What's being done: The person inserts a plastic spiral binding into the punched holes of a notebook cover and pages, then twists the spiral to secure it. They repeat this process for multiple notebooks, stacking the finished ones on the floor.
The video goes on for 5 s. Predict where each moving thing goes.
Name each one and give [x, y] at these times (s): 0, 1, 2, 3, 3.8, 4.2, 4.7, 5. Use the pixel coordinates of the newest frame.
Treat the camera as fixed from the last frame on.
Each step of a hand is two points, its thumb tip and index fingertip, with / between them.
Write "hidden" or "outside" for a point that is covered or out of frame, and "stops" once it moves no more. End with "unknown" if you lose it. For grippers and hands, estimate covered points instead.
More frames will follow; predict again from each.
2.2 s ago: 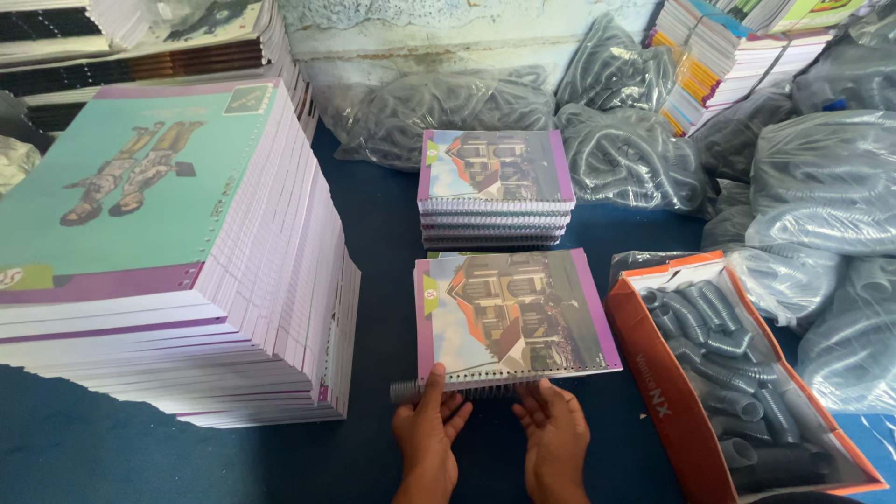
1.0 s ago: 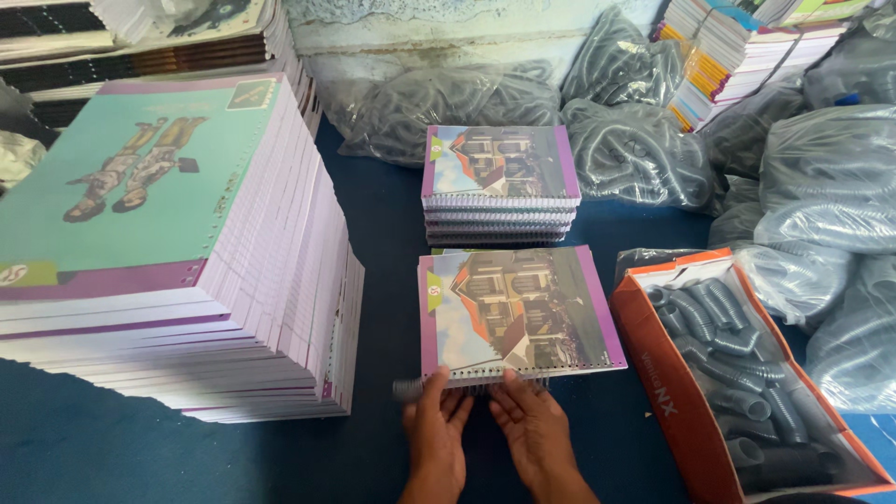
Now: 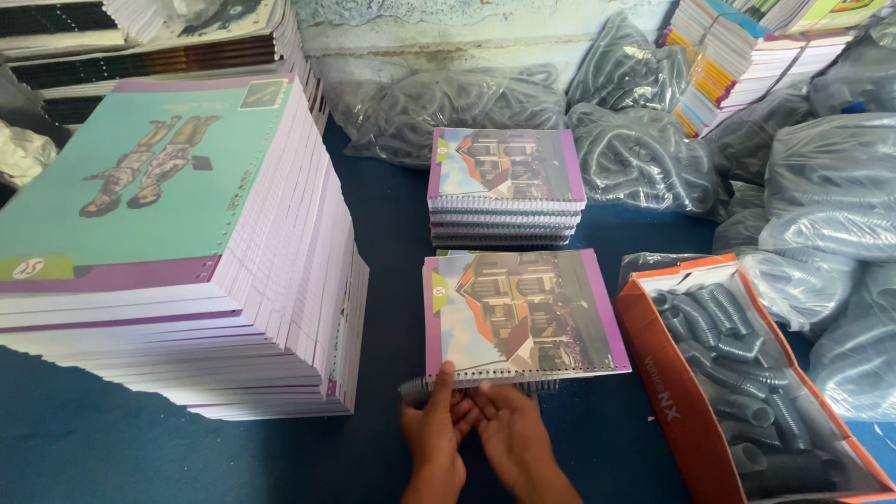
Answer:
left hand: [449, 363]/[447, 381] [438, 361]/[436, 384] [438, 382]/[424, 379] [435, 370]/[423, 388] [435, 378]/[432, 378] [436, 365]/[435, 383] [449, 374]/[431, 383] [447, 368]/[439, 380]
right hand: [488, 385]/[481, 372] [556, 376]/[549, 378] [558, 358]/[540, 386] [520, 369]/[513, 365] [509, 377]/[508, 370] [501, 379]/[506, 364] [507, 365]/[501, 375] [564, 380]/[559, 382]

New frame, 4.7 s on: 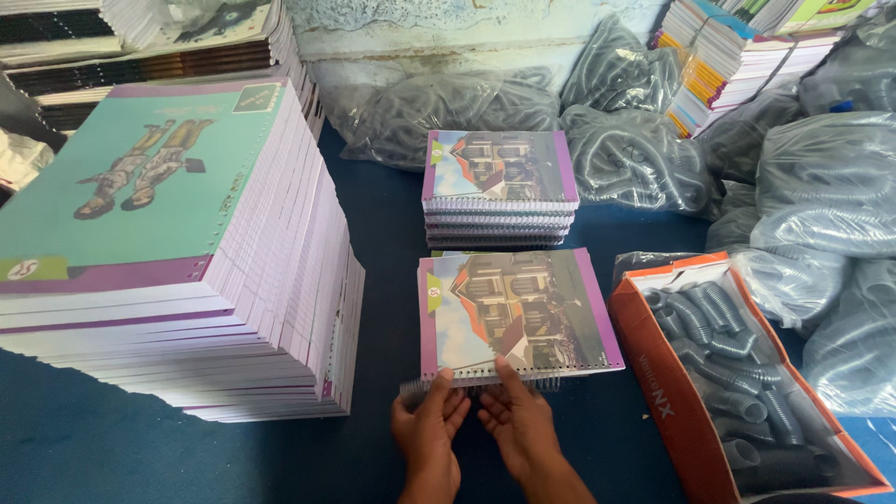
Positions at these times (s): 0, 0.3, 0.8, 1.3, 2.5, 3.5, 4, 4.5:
left hand: [445, 374]/[427, 383] [442, 367]/[435, 380] [444, 369]/[438, 382] [437, 383]/[426, 377] [430, 360]/[433, 381] [465, 381]/[450, 377] [444, 366]/[449, 384] [426, 376]/[432, 376]
right hand: [503, 364]/[497, 374] [559, 379]/[554, 381] [567, 378]/[561, 380] [566, 365]/[550, 373] [512, 382]/[516, 365] [514, 359]/[504, 383] [569, 377]/[561, 376] [565, 358]/[554, 377]

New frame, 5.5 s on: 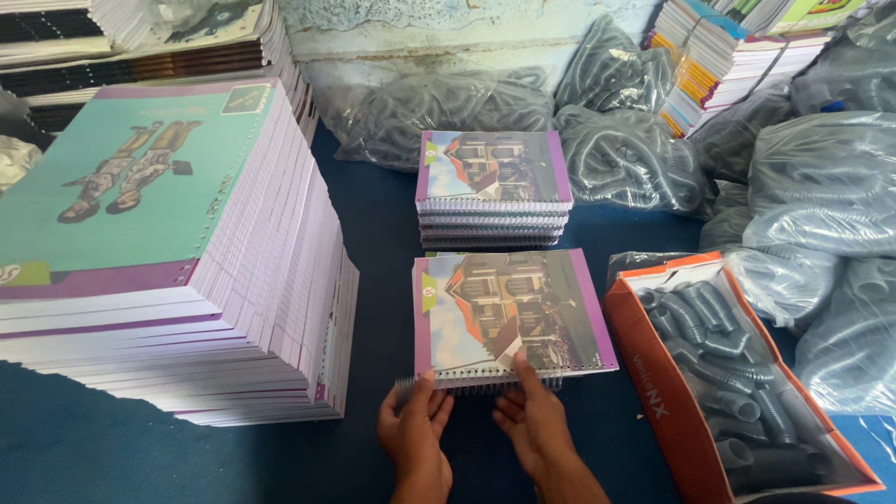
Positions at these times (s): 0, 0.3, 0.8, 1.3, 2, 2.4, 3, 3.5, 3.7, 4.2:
left hand: [426, 377]/[409, 384] [418, 371]/[423, 384] [429, 368]/[419, 387] [443, 371]/[440, 377] [431, 378]/[424, 374] [428, 361]/[429, 381] [425, 376]/[423, 375] [417, 382]/[408, 377] [421, 375]/[412, 389] [430, 381]/[401, 378]
right hand: [523, 361]/[512, 378] [504, 374]/[505, 367] [518, 376]/[519, 363] [546, 372]/[535, 370] [555, 363]/[540, 383] [556, 385]/[553, 379] [564, 380]/[559, 378] [559, 357]/[546, 389] [565, 356]/[539, 382] [509, 368]/[503, 383]

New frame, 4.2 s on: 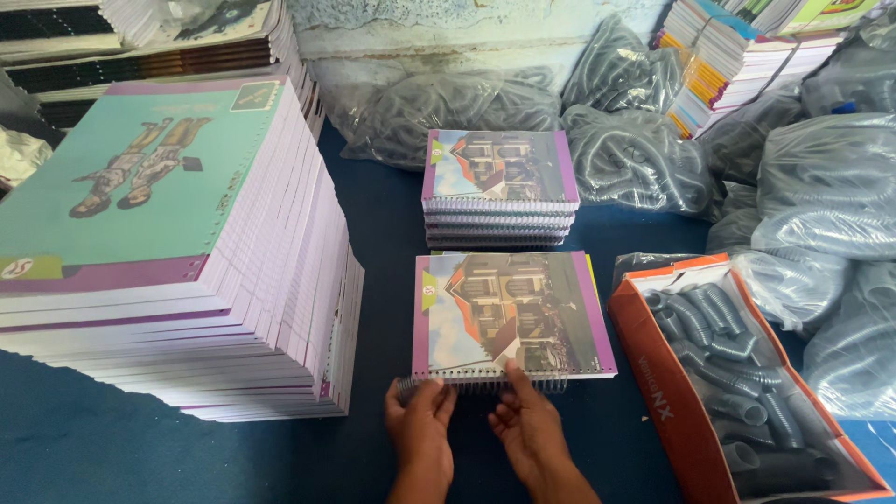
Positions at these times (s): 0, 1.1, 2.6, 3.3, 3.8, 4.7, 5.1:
left hand: [434, 377]/[405, 374] [419, 375]/[384, 383] [439, 362]/[432, 373] [425, 383]/[401, 378] [413, 356]/[428, 375] [440, 372]/[427, 381] [430, 382]/[415, 367]
right hand: [513, 366]/[506, 381] [497, 361]/[493, 374] [580, 379]/[567, 375] [576, 364]/[561, 383] [531, 377]/[533, 364] [510, 361]/[500, 380] [501, 366]/[505, 373]

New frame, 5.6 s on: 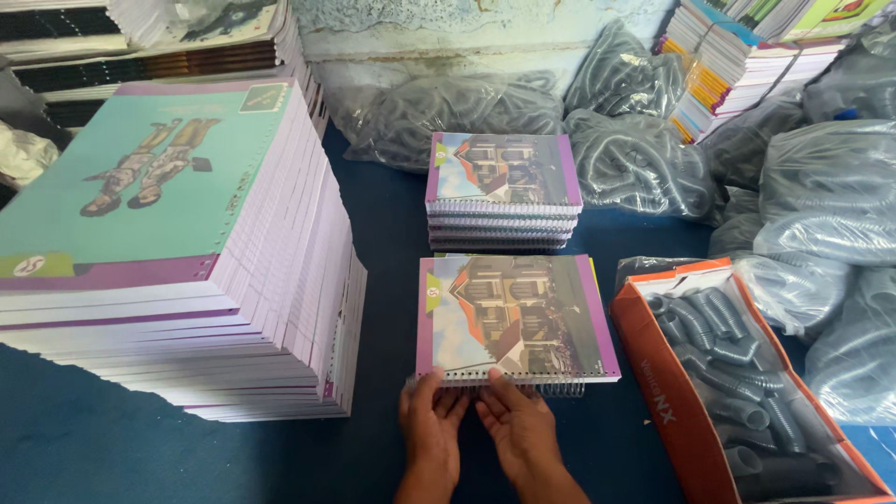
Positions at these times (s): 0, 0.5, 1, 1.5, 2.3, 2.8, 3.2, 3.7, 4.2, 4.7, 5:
left hand: [434, 374]/[428, 368] [442, 358]/[447, 382] [441, 361]/[445, 383] [437, 390]/[424, 375] [440, 382]/[422, 370] [431, 368]/[431, 371] [431, 368]/[395, 391] [445, 375]/[407, 388] [451, 380]/[422, 376] [463, 380]/[446, 365] [460, 363]/[455, 381]
right hand: [496, 375]/[504, 372] [564, 381]/[554, 380] [590, 391]/[584, 390] [589, 373]/[576, 379] [530, 366]/[524, 385] [500, 382]/[504, 376] [494, 374]/[492, 369] [495, 367]/[486, 373] [496, 366]/[496, 378] [523, 369]/[519, 380] [558, 372]/[545, 369]

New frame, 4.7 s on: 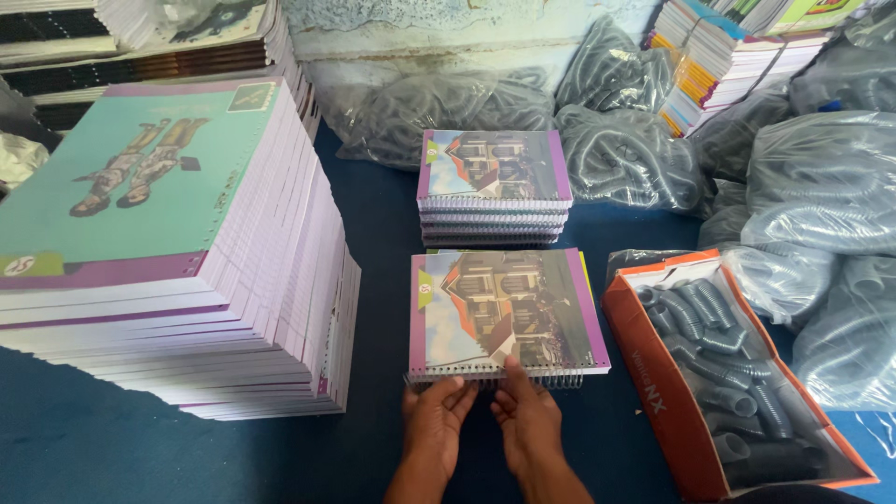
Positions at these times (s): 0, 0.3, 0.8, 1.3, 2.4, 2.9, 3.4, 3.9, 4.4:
left hand: [454, 374]/[437, 359] [450, 357]/[447, 374] [445, 355]/[446, 372] [427, 377]/[422, 368] [434, 367]/[423, 379] [433, 371]/[418, 379] [439, 376]/[413, 372] [451, 381]/[427, 362] [445, 360]/[440, 378]
right hand: [514, 361]/[511, 372] [548, 363]/[536, 361] [590, 377]/[583, 376] [582, 362]/[570, 363] [529, 365]/[514, 366] [505, 365]/[497, 381] [492, 360]/[491, 374] [504, 358]/[504, 373] [585, 381]/[584, 382]

